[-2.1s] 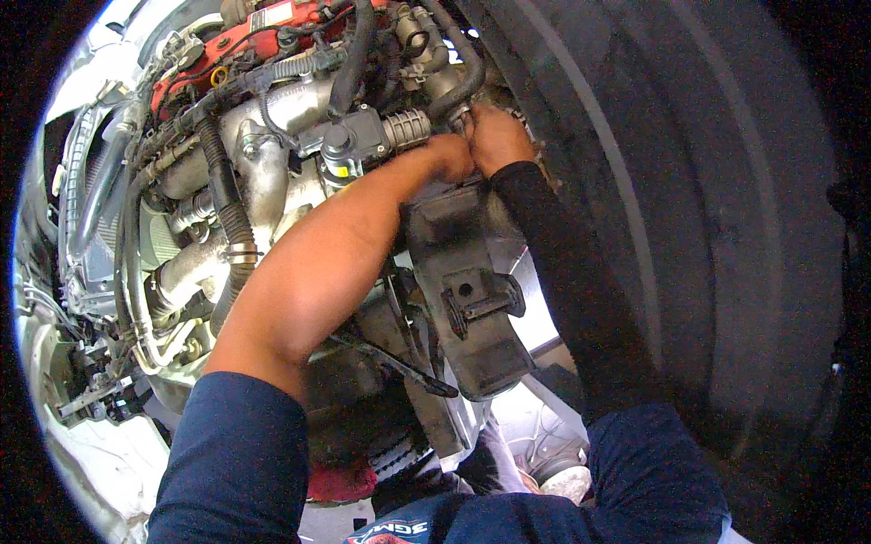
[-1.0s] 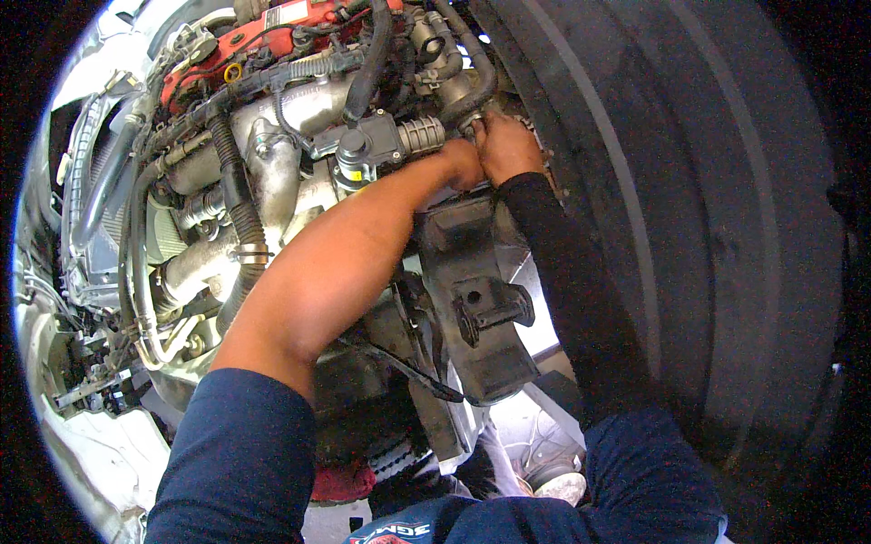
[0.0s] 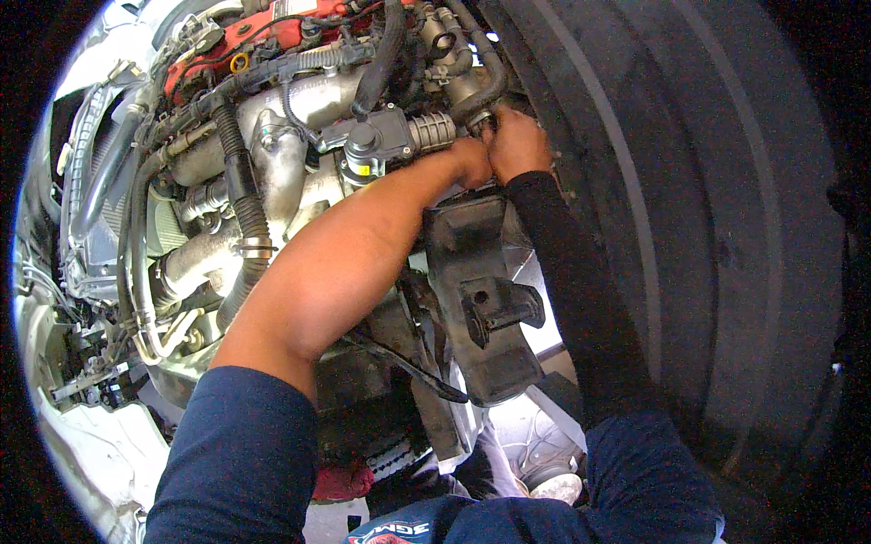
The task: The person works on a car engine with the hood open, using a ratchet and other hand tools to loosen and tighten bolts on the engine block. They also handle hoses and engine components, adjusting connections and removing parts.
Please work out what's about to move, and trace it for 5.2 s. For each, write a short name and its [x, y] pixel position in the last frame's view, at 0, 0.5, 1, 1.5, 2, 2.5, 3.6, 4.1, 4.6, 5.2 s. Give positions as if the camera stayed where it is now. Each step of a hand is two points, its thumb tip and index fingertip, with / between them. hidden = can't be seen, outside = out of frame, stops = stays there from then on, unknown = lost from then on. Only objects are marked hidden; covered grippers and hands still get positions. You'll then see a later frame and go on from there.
left hand: [474, 180]/[468, 171] [477, 180]/[465, 172] [474, 182]/[469, 174] [467, 185]/[463, 173] [475, 183]/[463, 176] [476, 195]/[460, 182] [317, 243]/[308, 219] [326, 236]/[310, 218] [307, 227]/[281, 211] [294, 239]/[276, 219]
right hand: [486, 123]/[497, 116] [484, 129]/[497, 118] [487, 131]/[501, 119] [484, 125]/[496, 118] [483, 129]/[499, 119] [490, 130]/[495, 132] [472, 155]/[464, 160] [470, 158]/[461, 162] [462, 159]/[451, 158] [463, 156]/[451, 153]

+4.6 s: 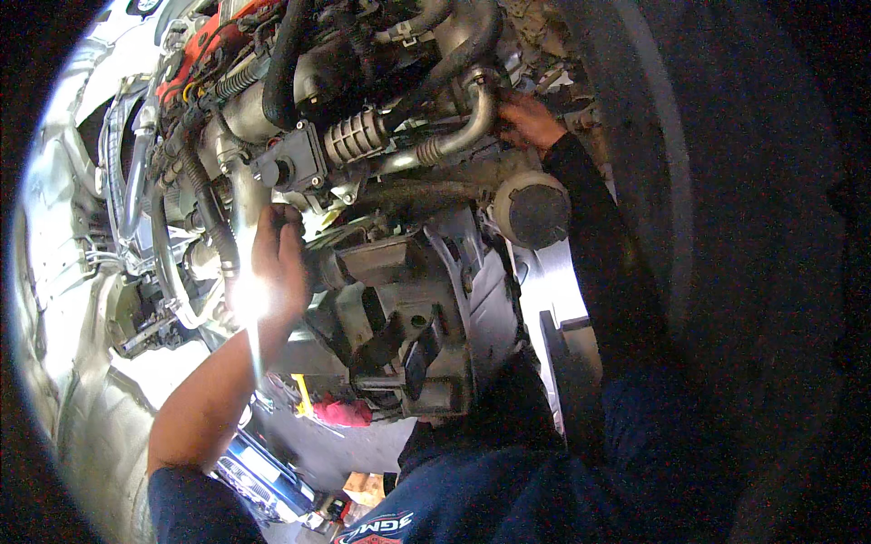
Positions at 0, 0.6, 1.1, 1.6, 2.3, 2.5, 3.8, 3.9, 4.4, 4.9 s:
left hand: [285, 224]/[271, 203] [282, 230]/[272, 207] [285, 229]/[289, 221] [285, 233]/[274, 211] [289, 234]/[293, 228] [290, 233]/[293, 225] [311, 220]/[301, 209] [310, 211]/[290, 192] [291, 129]/[319, 131] [290, 135]/[304, 130]
right hand: [489, 108]/[481, 105] [489, 106]/[479, 100] [490, 102]/[479, 94] [490, 103]/[478, 107] [491, 102]/[477, 99] [491, 99]/[477, 97] [530, 93]/[520, 91] [551, 91]/[542, 89] [487, 171]/[530, 125] [283, 163]/[288, 110]

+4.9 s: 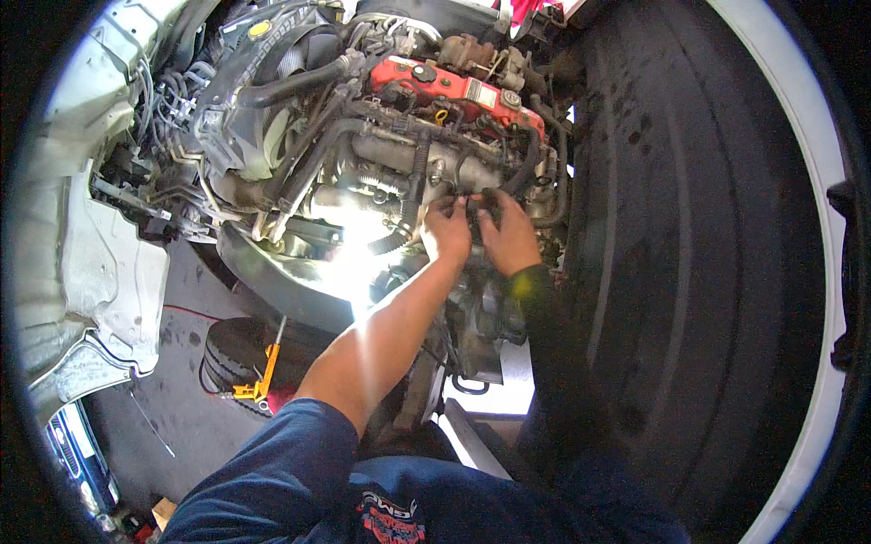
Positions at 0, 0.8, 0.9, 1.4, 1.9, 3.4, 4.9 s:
electrical connector on black cable: [470, 204] [455, 195] [454, 195] [454, 193] [454, 197] [466, 204] [460, 209]
right hand: [483, 214]/[494, 194] [452, 181]/[465, 182] [451, 179]/[464, 181] [451, 178]/[465, 179] [467, 189]/[468, 181] [473, 224]/[486, 193] [464, 230]/[473, 182]

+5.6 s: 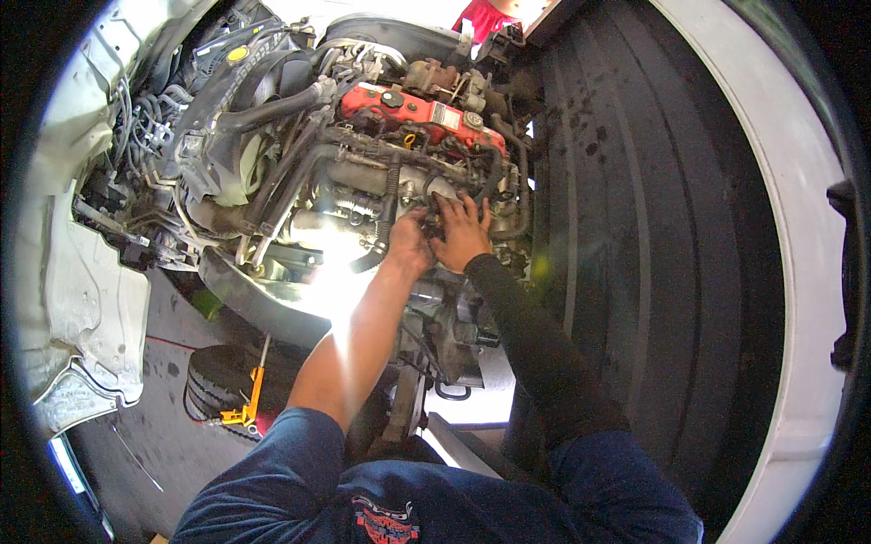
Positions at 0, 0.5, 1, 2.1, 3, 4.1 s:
electrical connector on black cable: [430, 222] [434, 215] [431, 202] [433, 201] [430, 200] hidden
left hand: [424, 207]/[433, 200] [426, 207]/[417, 195] [411, 202]/[412, 195] [411, 199]/[412, 192] [431, 210]/[415, 188] [228, 420]/[218, 410]
right hand: [433, 240]/[443, 196] [432, 231]/[438, 206] [427, 209]/[434, 202] [432, 203]/[432, 200] [428, 200]/[431, 203] [366, 418]/[358, 394]

